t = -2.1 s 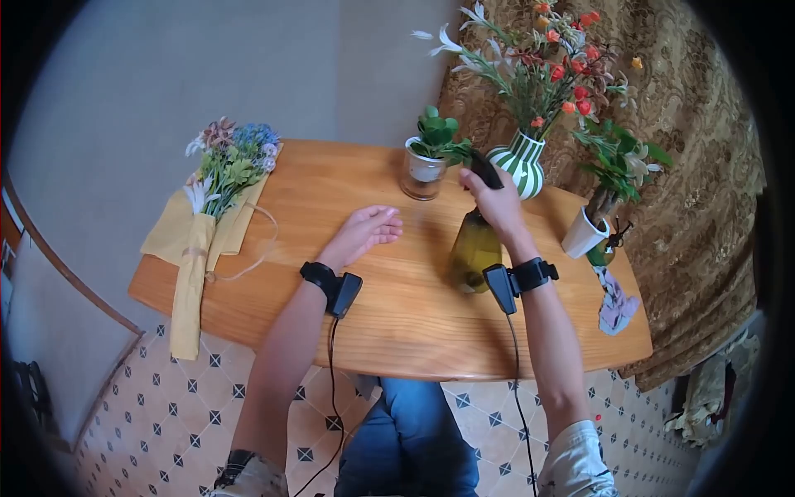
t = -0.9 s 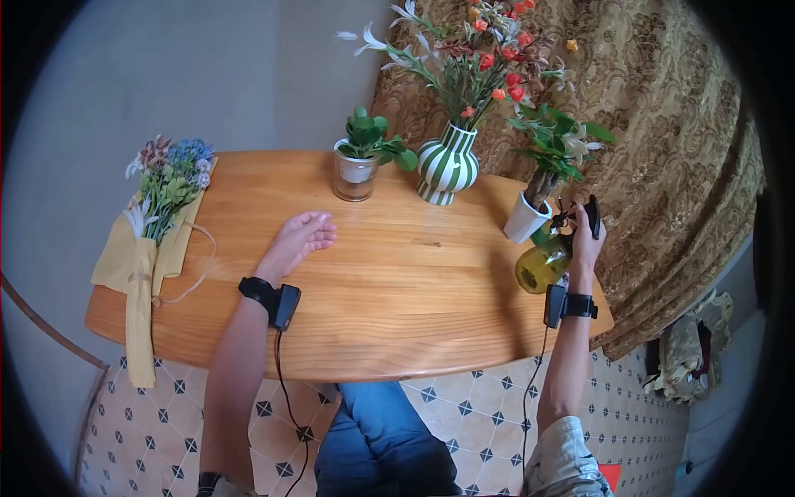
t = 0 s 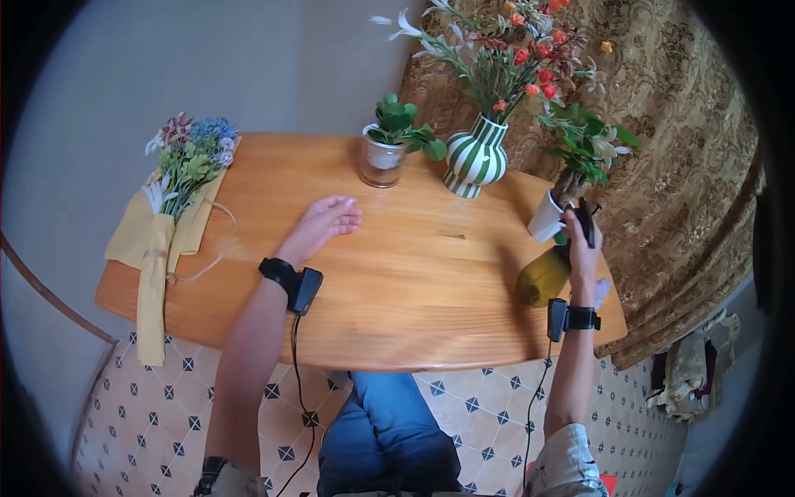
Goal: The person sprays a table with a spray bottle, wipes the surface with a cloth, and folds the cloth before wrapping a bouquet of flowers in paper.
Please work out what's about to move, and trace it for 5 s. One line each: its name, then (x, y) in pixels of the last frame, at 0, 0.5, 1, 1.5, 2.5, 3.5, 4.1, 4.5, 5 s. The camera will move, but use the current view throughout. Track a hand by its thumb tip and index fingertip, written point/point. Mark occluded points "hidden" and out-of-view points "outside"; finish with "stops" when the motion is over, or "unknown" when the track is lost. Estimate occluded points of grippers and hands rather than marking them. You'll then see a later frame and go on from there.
olive green spray bottle with black trigger: (548, 271) (517, 249) (525, 222) (507, 199) (515, 198) stops
purple and gray cloth: (602, 292) (602, 292) (602, 292) (602, 292) (602, 292) (346, 283) (356, 215) (399, 226) (396, 248)
left hand: (349, 199)/(356, 205) (350, 200)/(357, 203) (350, 199)/(358, 205) (349, 199)/(357, 203) (352, 198)/(360, 203) (349, 197)/(356, 204) (363, 210)/(366, 199) (343, 201)/(353, 195) (335, 222)/(329, 218)
right hand: (570, 211)/(567, 211) (549, 192)/(549, 188) (549, 173)/(551, 168) (524, 160)/(525, 162) (607, 237)/(612, 233) (416, 226)/(408, 226) (421, 196)/(415, 194) (435, 198)/(430, 188) (429, 200)/(424, 193)

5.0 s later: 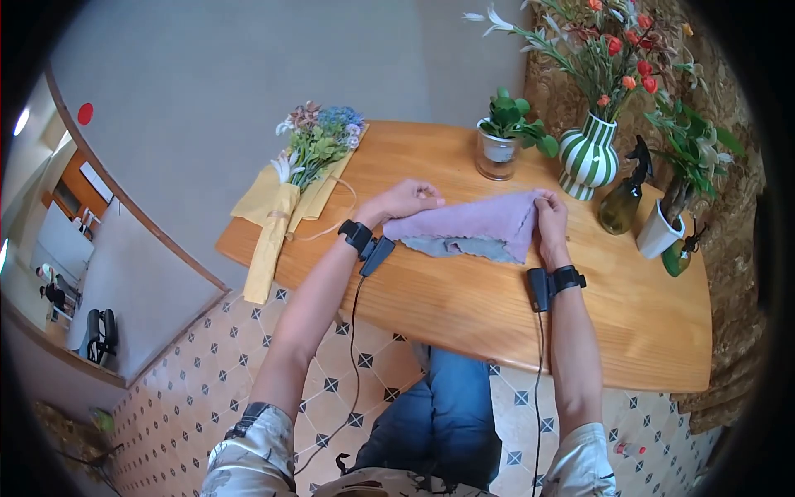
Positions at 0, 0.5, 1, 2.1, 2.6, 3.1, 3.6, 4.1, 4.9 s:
purple and gray cloth: (472, 226) (431, 239) (419, 241) (425, 286) (425, 285) (405, 288) (398, 282) (416, 278) (425, 280)
left hand: (442, 206)/(440, 202) (429, 220)/(435, 200) (400, 208)/(422, 170) (418, 242)/(416, 232) (414, 200)/(411, 198) (410, 184)/(408, 186) (397, 192)/(397, 197) (403, 202)/(403, 197) (400, 204)/(400, 199)
right hand: (537, 196)/(534, 189) (520, 218)/(521, 214) (628, 211)/(621, 203) (519, 283)/(527, 272) (523, 282)/(531, 279) (496, 262)/(501, 268) (462, 292)/(459, 282) (442, 310)/(438, 300) (514, 278)/(512, 264)

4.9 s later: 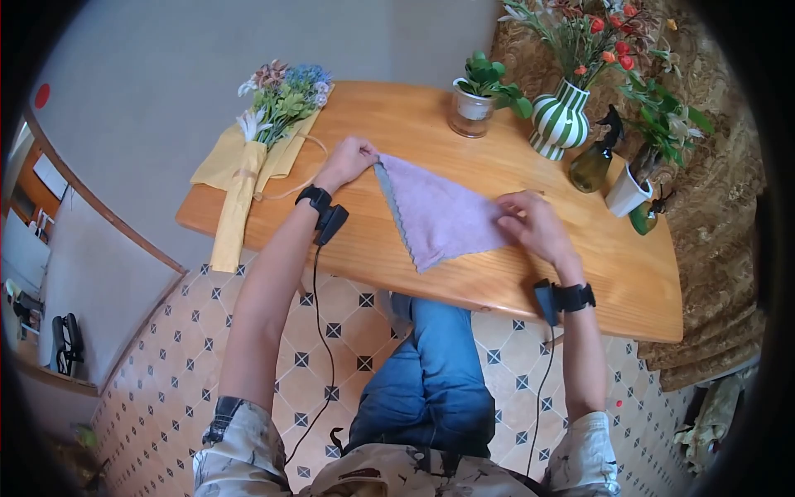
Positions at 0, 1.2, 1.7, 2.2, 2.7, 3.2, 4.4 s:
purple and gray cloth: (441, 214) (456, 184) (488, 164) (480, 195) stops
left hand: (375, 157)/(375, 153) (360, 137)/(363, 133) (338, 115)/(346, 105) (376, 143)/(380, 140) (392, 145)/(395, 140) (477, 203)/(468, 166) (505, 232)/(481, 175)
right hand: (503, 226)/(498, 212) (562, 196)/(560, 198) (628, 205)/(625, 198) (576, 208)/(575, 208) (570, 197)/(570, 192) (477, 193)/(480, 166) (494, 201)/(498, 177)

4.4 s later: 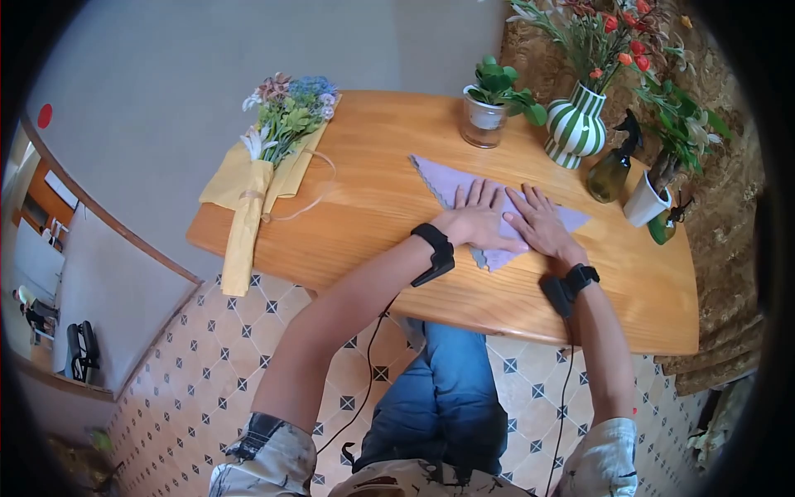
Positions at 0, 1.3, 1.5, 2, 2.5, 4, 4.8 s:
purple and gray cloth: (494, 211) (434, 156) (425, 147) (405, 122) (399, 107) (443, 229) hidden
left hand: (521, 252)/(496, 190) (449, 169)/(425, 140) (441, 150)/(420, 128) (422, 122)/(405, 105) (419, 105)/(398, 93) (466, 274)/(453, 221) unknown
right hand: (509, 218)/(513, 191) (594, 207)/(587, 207) (592, 207)/(585, 208) (588, 210)/(583, 212) (585, 212)/(581, 214) (586, 209)/(581, 212) (548, 202)/(545, 196)

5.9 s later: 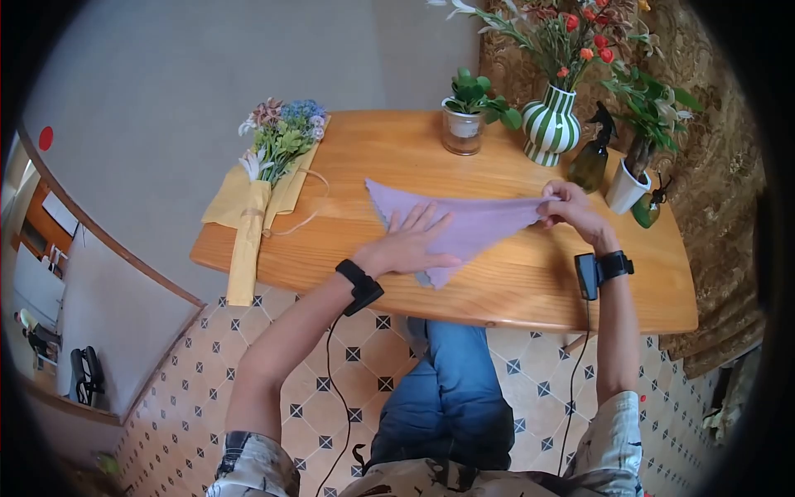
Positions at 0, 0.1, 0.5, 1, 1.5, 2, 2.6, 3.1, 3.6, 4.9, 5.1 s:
purple and gray cloth: (450, 229) (468, 228) (510, 231) (471, 232) (470, 233) (474, 232) (478, 226) (478, 229) (491, 230) (446, 262) (426, 261)
left hand: (456, 266)/(445, 216) (464, 271)/(456, 220) (463, 268)/(455, 222) (430, 254)/(421, 219) (436, 194)/(429, 186) (419, 204)/(417, 205) (437, 191)/(433, 188) (432, 191)/(431, 185) (398, 171)/(403, 168) stops
right hand: (542, 209)/(546, 203) (560, 198)/(561, 194) (567, 163)/(559, 154) (473, 200)/(470, 182) (484, 213)/(479, 197) (485, 207)/(486, 204) (502, 204)/(503, 195) (450, 229)/(455, 194) (475, 223)/(468, 201) (426, 256)/(426, 231) (406, 256)/(405, 232)

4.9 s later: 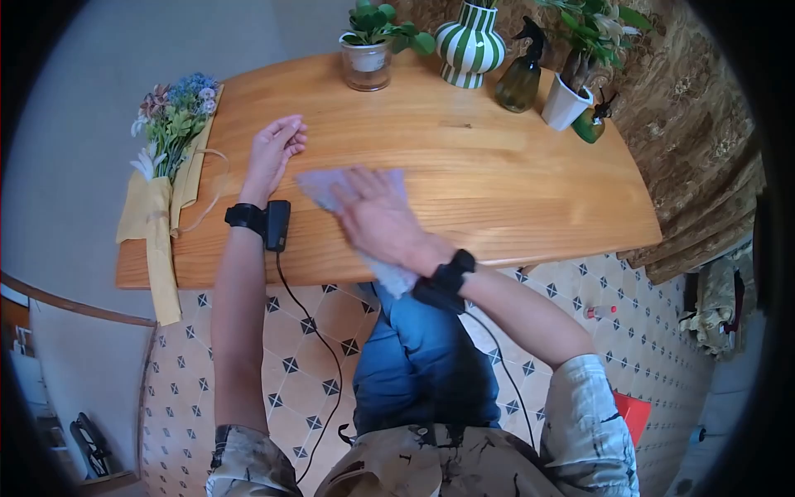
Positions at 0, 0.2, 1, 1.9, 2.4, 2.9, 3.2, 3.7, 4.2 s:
purple and gray cloth: (370, 214) (347, 218) (534, 171) (621, 169) (621, 158) (622, 167) (621, 185) (550, 181) (370, 154)
right hand: (345, 213)/(339, 184) (323, 218)/(316, 190) (528, 153)/(526, 137) (620, 156)/(623, 153) (620, 147)/(624, 142) (622, 161)/(628, 156) (619, 176)/(625, 172) (547, 170)/(547, 153) (343, 136)/(347, 121)

